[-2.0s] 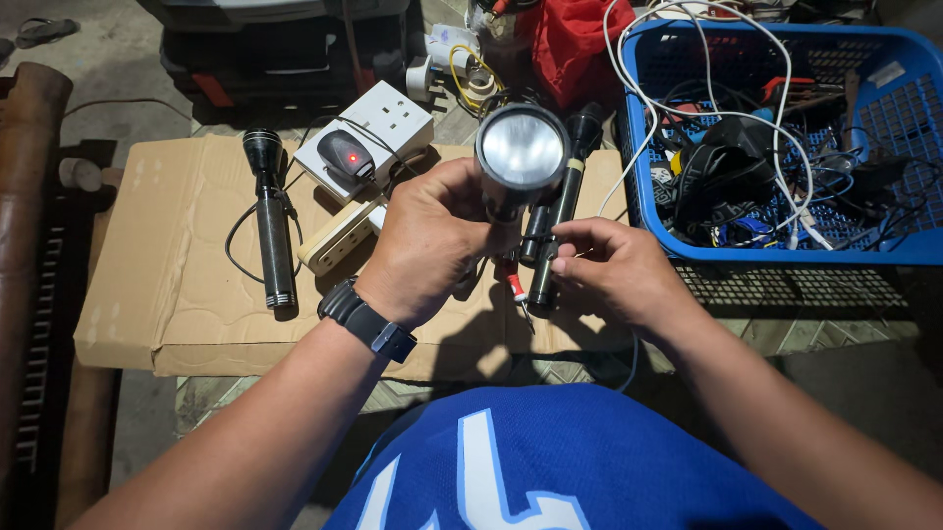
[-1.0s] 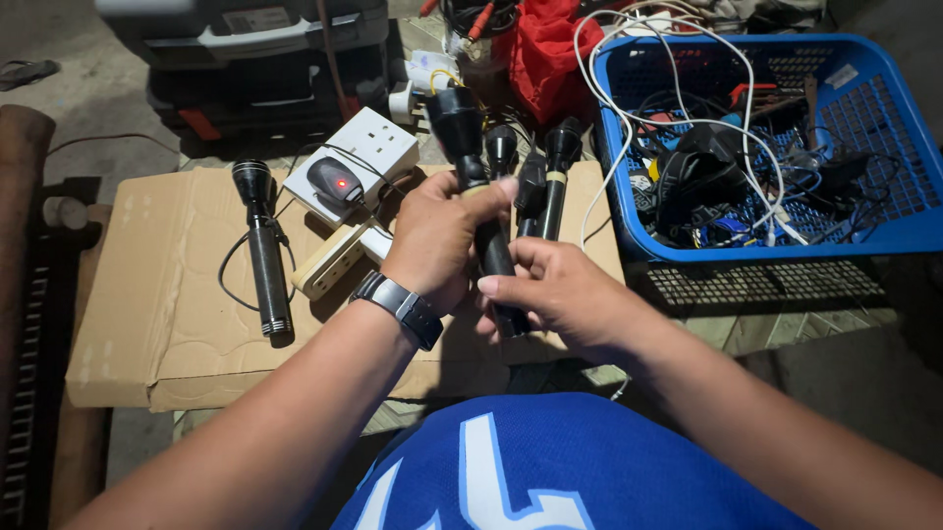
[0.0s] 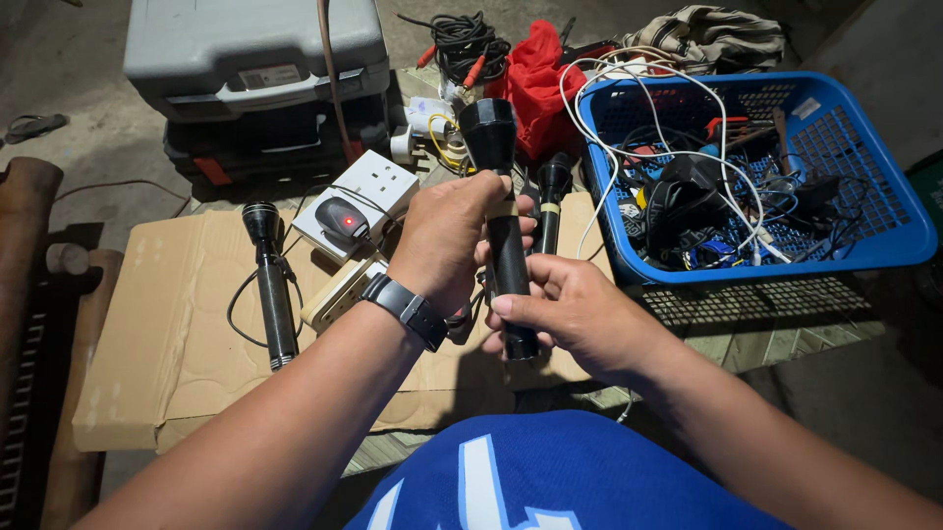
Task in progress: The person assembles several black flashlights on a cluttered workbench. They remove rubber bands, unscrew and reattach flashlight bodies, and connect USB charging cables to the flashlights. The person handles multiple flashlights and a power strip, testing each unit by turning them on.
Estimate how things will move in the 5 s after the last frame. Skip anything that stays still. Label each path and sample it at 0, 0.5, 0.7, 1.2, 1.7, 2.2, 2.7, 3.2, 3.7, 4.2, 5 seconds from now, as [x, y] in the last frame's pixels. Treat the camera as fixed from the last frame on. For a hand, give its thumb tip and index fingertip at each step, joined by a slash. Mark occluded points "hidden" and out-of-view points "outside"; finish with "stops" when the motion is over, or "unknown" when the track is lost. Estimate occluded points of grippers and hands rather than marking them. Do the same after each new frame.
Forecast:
black flashlight with tan band: [504, 230] [497, 228] [494, 229] [492, 235] [490, 256] [487, 268] [506, 241] [415, 270] [452, 264] [451, 271] [445, 226]
black USB charging cable: hidden hidden hidden hidden hidden hidden hidden [533, 258] [518, 267] [503, 259] [520, 279]
left hand: [500, 182]/[516, 192] [486, 175]/[501, 188] [480, 174]/[496, 185] [481, 188]/[500, 198] [479, 210]/[502, 219] [475, 223]/[497, 231] [505, 272]/[512, 243] [394, 215]/[426, 227] [451, 232]/[472, 246] [436, 219]/[476, 244] [454, 210]/[450, 204]
right hand: [502, 302]/[488, 288] [498, 299]/[493, 295] [496, 303]/[491, 298] [496, 311]/[495, 307] [497, 332]/[496, 326] [495, 341]/[495, 337] [503, 335]/[493, 306] [544, 292]/[544, 285] [536, 304]/[517, 281] [514, 264]/[506, 254] [535, 283]/[527, 252]

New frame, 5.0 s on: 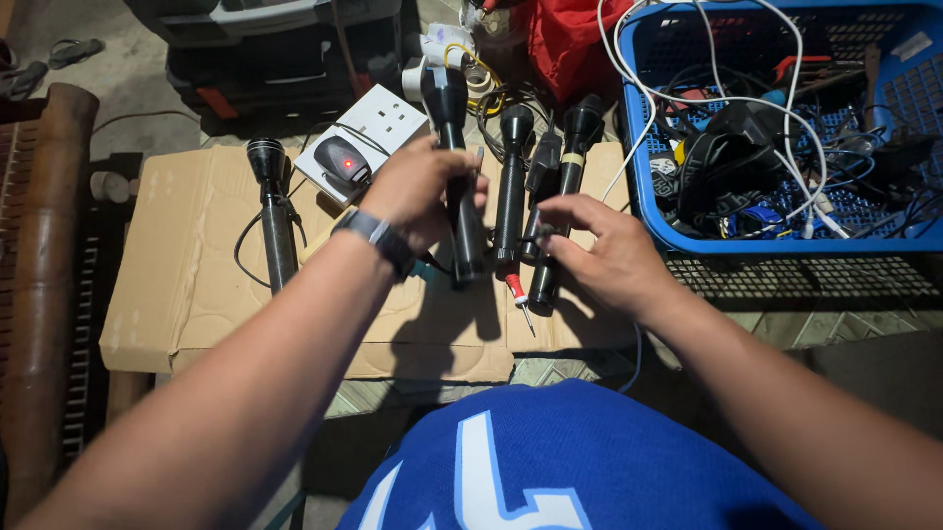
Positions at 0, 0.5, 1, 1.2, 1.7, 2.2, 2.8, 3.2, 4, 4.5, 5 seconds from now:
black flashlight with tan band: [457, 177] [469, 135] [479, 125] [492, 129] [504, 134] stops
plain black flashlight: [511, 188] [511, 188] [511, 188] [511, 188] [511, 188] [511, 188] [511, 188] [511, 188] [511, 188] [511, 188] [527, 172]
long black flashlight with tan band: [563, 203] [563, 203] [563, 203] [563, 203] [563, 203] [563, 203] [570, 197] [576, 195] [549, 206] [542, 198] [542, 198]
black USB charging cable: [533, 238] [544, 235] [542, 231] [542, 232] [557, 227] [551, 241] [520, 275] [512, 287] [500, 295] [497, 297] [503, 291]
left hand: [467, 160]/[464, 153] [483, 115]/[465, 106] [502, 119]/[460, 85] [503, 124]/[463, 96] [534, 197]/[540, 173] [547, 247]/[558, 217] [512, 286]/[524, 258] [490, 306]/[511, 290] [489, 310]/[508, 299] [488, 303]/[506, 291] [504, 309]/[513, 285]
right hand: [548, 244]/[543, 210] [570, 254]/[554, 231] [563, 251]/[550, 228] [562, 253]/[550, 229] [564, 244]/[562, 220] [577, 260]/[576, 234] [538, 234]/[581, 225] [565, 231]/[603, 210] [539, 139]/[581, 145] [492, 199]/[544, 160] [524, 203]/[548, 184]

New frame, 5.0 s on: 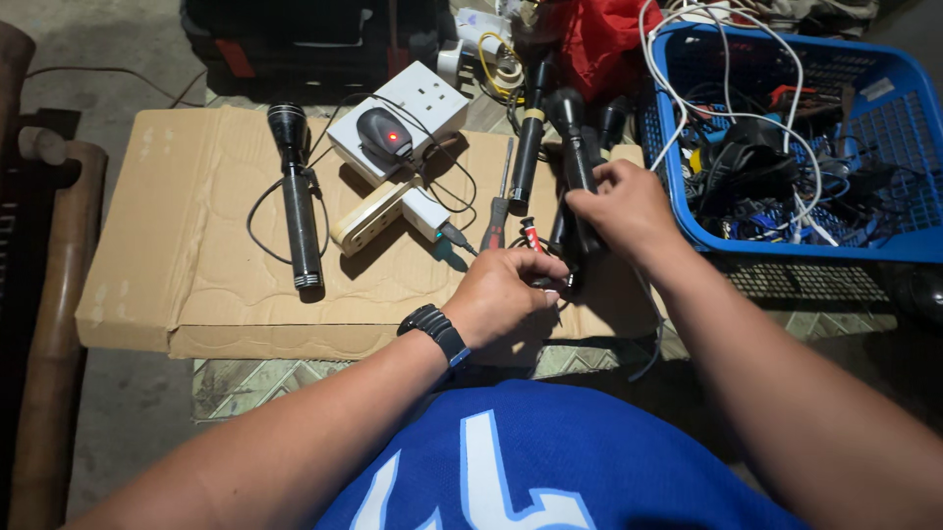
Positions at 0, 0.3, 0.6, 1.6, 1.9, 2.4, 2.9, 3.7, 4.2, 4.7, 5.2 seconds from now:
plain black flashlight: [579, 169] [630, 180] [687, 194] [710, 231] [713, 234] [734, 230] [723, 222] [711, 212] [711, 199] [706, 197] [708, 184]
black USB charging cable: [554, 280] [569, 243] [584, 193] [659, 200] [670, 200] [692, 200] [696, 187] [675, 181] [666, 175] [661, 173] [662, 166]
left hand: [556, 297]/[563, 275] [575, 250]/[578, 238] [591, 204]/[598, 200] [654, 211]/[658, 198] [663, 212]/[672, 201] [692, 210]/[697, 196] [689, 188]/[690, 176] [653, 191]/[659, 188] [648, 187]/[636, 180] [659, 185]/[649, 188] [663, 181]/[659, 157]
right hand: [575, 198]/[593, 184] [654, 209]/[625, 200] [722, 192]/[659, 179] [737, 211]/[683, 217] [743, 210]/[694, 217] [763, 210]/[712, 215] [754, 204]/[694, 208] [721, 200]/[694, 208] [705, 194]/[683, 194] [695, 194]/[677, 195] [691, 191]/[704, 160]

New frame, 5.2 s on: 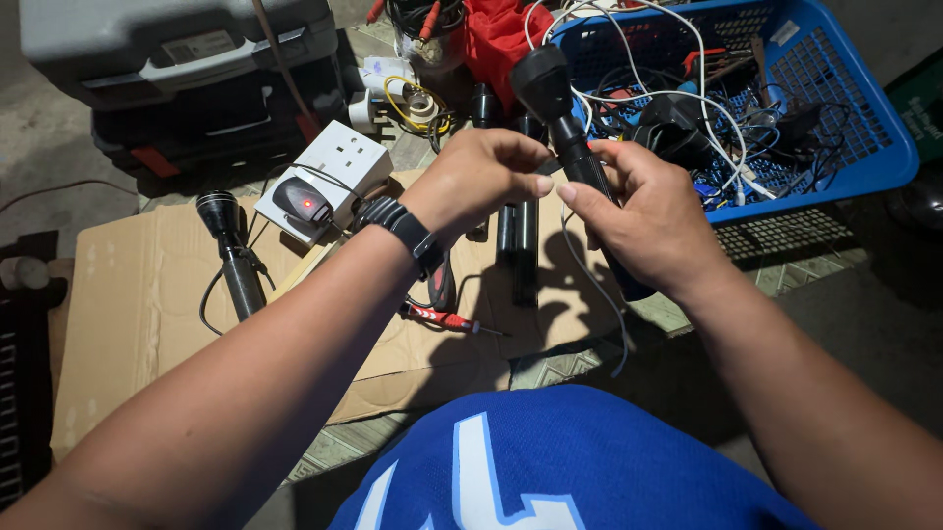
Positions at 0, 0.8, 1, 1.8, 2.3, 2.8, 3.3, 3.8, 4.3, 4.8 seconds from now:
plain black flashlight: [585, 177] [583, 214] [568, 217] [552, 228] [557, 223] [581, 218] [598, 203] [601, 211] [598, 214] [586, 149]
black USB charging cable: [545, 168] [537, 212] hidden hidden hidden [559, 196] [569, 184] [578, 198] [576, 201] hidden
left hand: [547, 183]/[544, 159] [577, 240]/[576, 194] [582, 230]/[563, 204] [542, 200]/[539, 217] [571, 217]/[568, 209] [549, 208]/[554, 200] [569, 192]/[571, 191] [571, 212]/[578, 199] [569, 218]/[574, 202] [575, 173]/[573, 163]
right hand: [566, 190]/[578, 154] [580, 260]/[589, 220] [582, 264]/[592, 219] [546, 264]/[574, 224] [560, 259]/[576, 217] [574, 238]/[585, 207] [586, 229]/[598, 195] [590, 246]/[604, 208] [591, 254]/[601, 211] [606, 189]/[600, 151]

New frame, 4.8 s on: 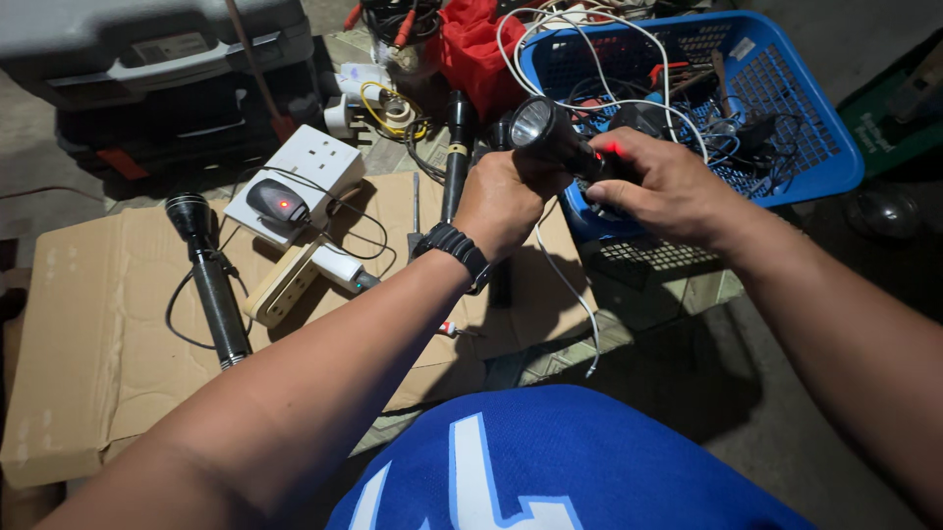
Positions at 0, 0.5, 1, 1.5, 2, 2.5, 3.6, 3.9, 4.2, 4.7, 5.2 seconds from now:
plain black flashlight: [578, 156] [583, 179] [581, 184] [593, 186] stops
long black flashlight with tan band: [512, 256] [512, 256] [512, 256] [512, 256] [512, 256] [512, 256] [529, 376] [554, 411] [442, 382] [476, 340] [426, 328]
left hand: [564, 180]/[561, 170] [566, 204]/[564, 189] [565, 217]/[562, 192] [548, 226]/[537, 201] [495, 324]/[490, 325] [453, 370]/[451, 372] [490, 351]/[489, 356] [534, 335]/[553, 349] [432, 295]/[496, 301] [427, 282]/[482, 283] [331, 243]/[390, 239]
right hand: [594, 195]/[587, 159] [593, 214]/[582, 182] [599, 224]/[586, 183] [625, 232]/[633, 213] [532, 377]/[536, 375] [493, 301]/[542, 285] [586, 440]/[601, 455] [625, 529]/[628, 513] [575, 476]/[569, 448] [594, 412]/[573, 393] [510, 383]/[491, 382]

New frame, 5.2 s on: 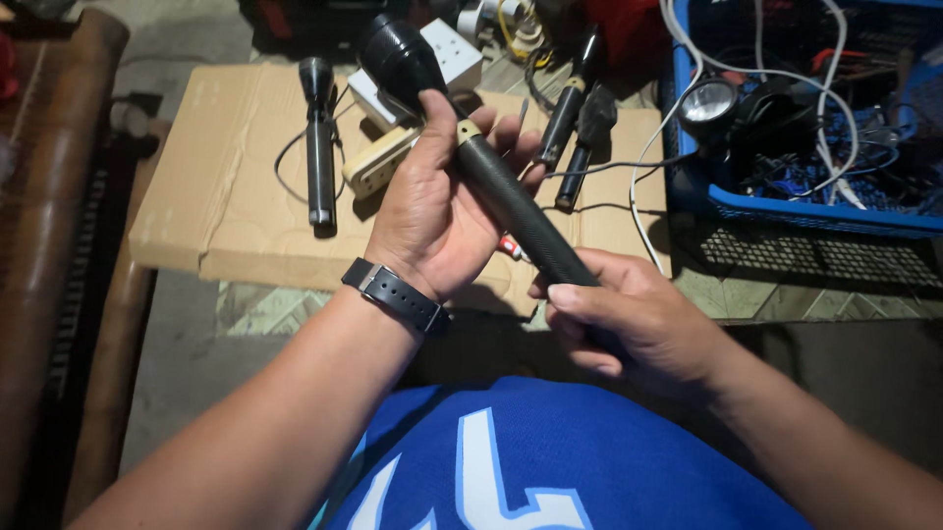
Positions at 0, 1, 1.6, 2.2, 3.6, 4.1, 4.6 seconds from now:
long black flashlight with tan band: [501, 191] [463, 168] [488, 175] [494, 191] [524, 225] [543, 228] [523, 231]
left hand: [424, 92]/[482, 111] [419, 75]/[460, 117] [466, 118]/[502, 157] [458, 129]/[486, 157] [504, 176]/[513, 195] [530, 201]/[529, 216] [495, 177]/[494, 169]
right hand: [562, 296]/[539, 296] [521, 276]/[500, 283] [494, 231]/[497, 238] [507, 231]/[498, 253] [519, 280]/[527, 285] [535, 302]/[561, 279] [536, 276]/[530, 285]

